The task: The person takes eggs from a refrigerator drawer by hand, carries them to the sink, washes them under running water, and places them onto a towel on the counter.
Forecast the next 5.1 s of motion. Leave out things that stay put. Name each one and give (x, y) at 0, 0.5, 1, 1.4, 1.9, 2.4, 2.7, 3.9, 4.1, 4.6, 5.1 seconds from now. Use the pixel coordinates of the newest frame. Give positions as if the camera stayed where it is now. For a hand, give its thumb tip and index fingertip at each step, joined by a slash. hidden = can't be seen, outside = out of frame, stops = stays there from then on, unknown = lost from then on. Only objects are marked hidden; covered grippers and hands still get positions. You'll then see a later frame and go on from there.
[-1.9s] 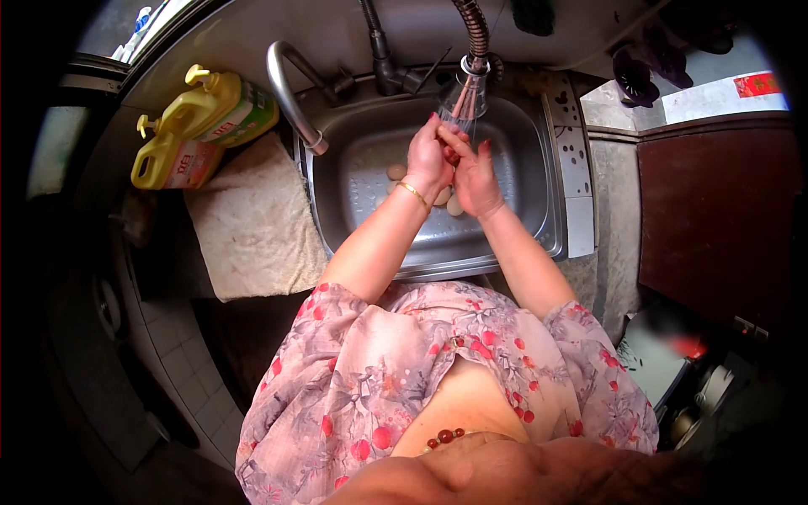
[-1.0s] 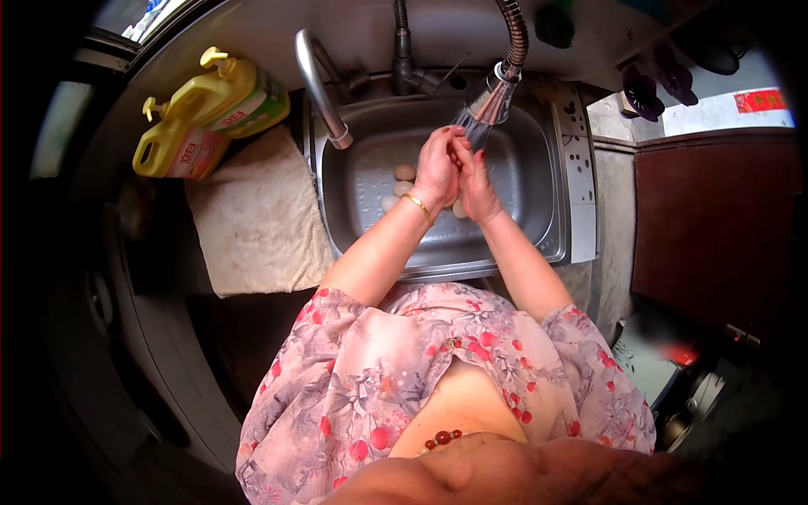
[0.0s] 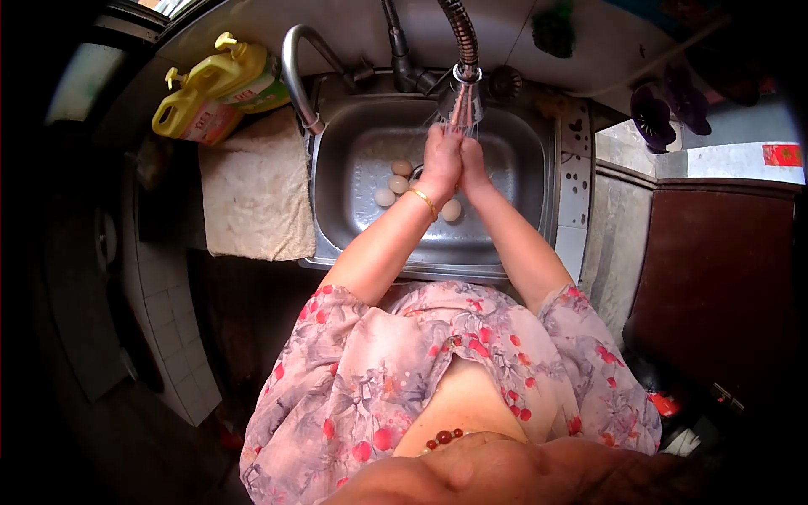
white egg: hidden hidden (455, 182) hidden hidden hidden hidden hidden hidden (449, 169) (454, 162)
left hand: (454, 131)/(458, 131) (468, 127)/(475, 129) (453, 119)/(458, 114) (451, 127)/(460, 130) (462, 132)/(471, 132) (466, 129)/(472, 126) (453, 132)/(459, 132) (442, 136)/(441, 136) (429, 137)/(440, 147) (396, 163)/(403, 165) (446, 140)/(458, 142)
right hand: (446, 137)/(438, 142) (457, 123)/(452, 122) (450, 116)/(441, 117) (442, 135)/(439, 126) (449, 130)/(442, 133) (453, 132)/(441, 131) (444, 142)/(443, 139) (472, 137)/(431, 140) (461, 142)/(435, 151) (442, 171)/(444, 164) (449, 142)/(441, 143)

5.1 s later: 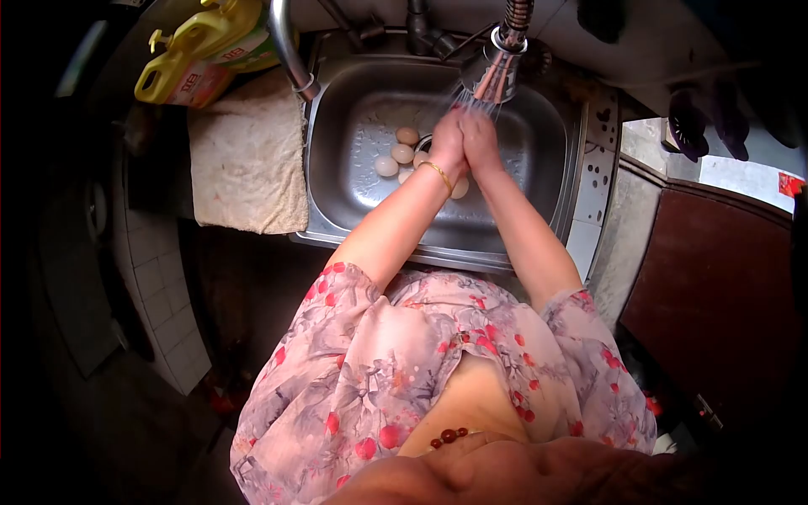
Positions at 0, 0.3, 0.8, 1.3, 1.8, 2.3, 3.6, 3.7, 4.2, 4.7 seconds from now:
white egg: (467, 135) (472, 130) (429, 151) (459, 160) (461, 167) (436, 164) hidden hidden (233, 134) (233, 134)
beige egg: (460, 187) (460, 187) (463, 160) (466, 129) (475, 145) (450, 140) (241, 113) stops
brown egg: (407, 135) (407, 135) (407, 135) (407, 135) (407, 135) (407, 135) (456, 144) (461, 143) (467, 153) (476, 129)
cream egg: (403, 153) (403, 153) (403, 153) (403, 153) (403, 153) hidden (447, 118) (451, 115) (456, 114) (434, 120)
left hand: (462, 110)/(475, 113) (468, 114)/(481, 120) (422, 132)/(439, 139) (455, 124)/(468, 133) (469, 119)/(478, 126) (449, 123)/(456, 131) (236, 112)/(222, 112) (232, 115)/(216, 112) (463, 115)/(456, 102) (427, 101)/(440, 106)
right hand: (466, 113)/(456, 113) (479, 111)/(469, 120) (446, 185)/(461, 170) (470, 111)/(457, 114) (461, 111)/(450, 119) (446, 108)/(437, 113) (454, 120)/(438, 113) (456, 117)/(442, 106) (468, 102)/(442, 112) (483, 111)/(464, 115)

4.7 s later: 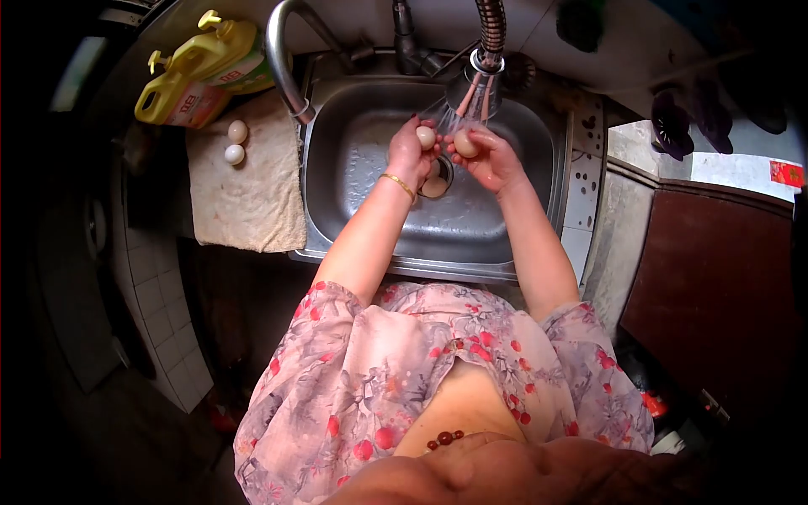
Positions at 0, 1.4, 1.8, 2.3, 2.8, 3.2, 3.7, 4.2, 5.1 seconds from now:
brown egg: (466, 143) (467, 136) (436, 157) hidden hidden hidden hidden (223, 170) (223, 170)
cream egg: (425, 136) (445, 136) (428, 133) (309, 145) (204, 145) (221, 135) (220, 144) stops
white egg: (374, 169) (374, 169) (374, 169) (374, 169) (374, 169) (353, 149) (396, 122) (406, 134) (415, 136)
left hand: (418, 118)/(431, 123) (439, 127)/(462, 132) (418, 124)/(438, 127) (315, 144)/(312, 143) (213, 140)/(204, 144) (228, 134)/(216, 131) (217, 144)/(199, 141) (421, 123)/(434, 118) (420, 116)/(439, 124)
right hand: (471, 125)/(454, 130) (472, 124)/(463, 124) (449, 144)/(440, 126) (438, 148)/(436, 143) (390, 168)/(378, 156) (400, 144)/(396, 143) (445, 120)/(435, 118) (444, 121)/(434, 116) (429, 156)/(424, 151)

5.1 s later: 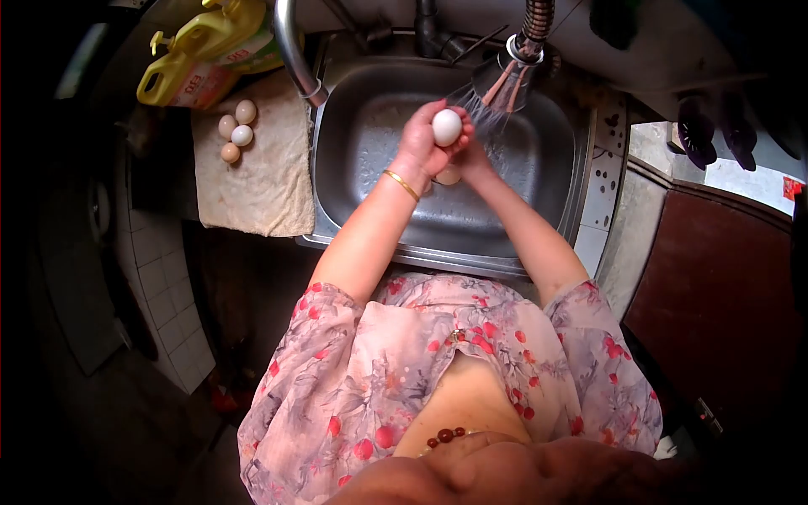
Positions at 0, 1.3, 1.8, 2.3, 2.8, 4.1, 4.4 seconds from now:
white egg: (446, 126) (467, 151) (453, 136) (450, 148) (472, 160) hidden (259, 158)
cream egg: hidden (484, 127) (466, 113) (455, 128) hidden (255, 136) (252, 140)
tan egg: hidden (494, 152) (494, 124) (480, 119) (482, 128) (263, 111) (266, 110)
left hand: (439, 102)/(460, 112) (485, 117)/(494, 128) (454, 105)/(467, 109) (448, 122)/(456, 112) (466, 123)/(472, 133) (259, 141)/(242, 125) (261, 145)/(242, 132)
right hand: (446, 143)/(442, 138) (495, 112)/(480, 119) (508, 109)/(490, 106) (482, 104)/(471, 97) (487, 110)/(478, 108) (260, 120)/(256, 97) (336, 117)/(332, 101)

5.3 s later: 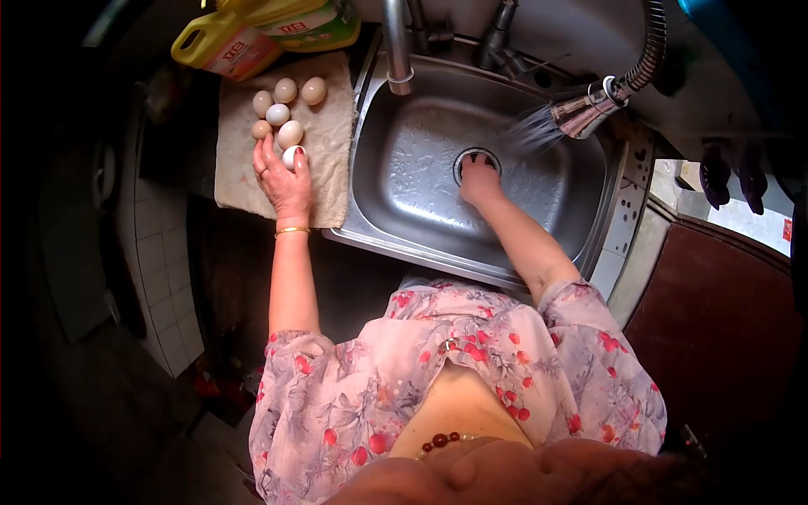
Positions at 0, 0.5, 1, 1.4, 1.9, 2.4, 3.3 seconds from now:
beige egg: hidden (515, 166) (535, 178) (536, 166) (532, 147) (518, 143) (396, 157)
beige egg: hidden (501, 142) (536, 147) (528, 142) (486, 150) (515, 177) (396, 194)
left hand: (300, 150)/(270, 134) (457, 150)/(445, 119) (538, 126)/(547, 136) (525, 125)/(531, 126) (480, 123)/(495, 127) (525, 141)/(524, 143) (398, 153)/(403, 152)
right hand: (469, 180)/(471, 160) (518, 139)/(499, 135) (548, 143)/(530, 139) (549, 130)/(523, 139) (539, 131)/(519, 127) (533, 127)/(522, 116) (541, 134)/(530, 125)

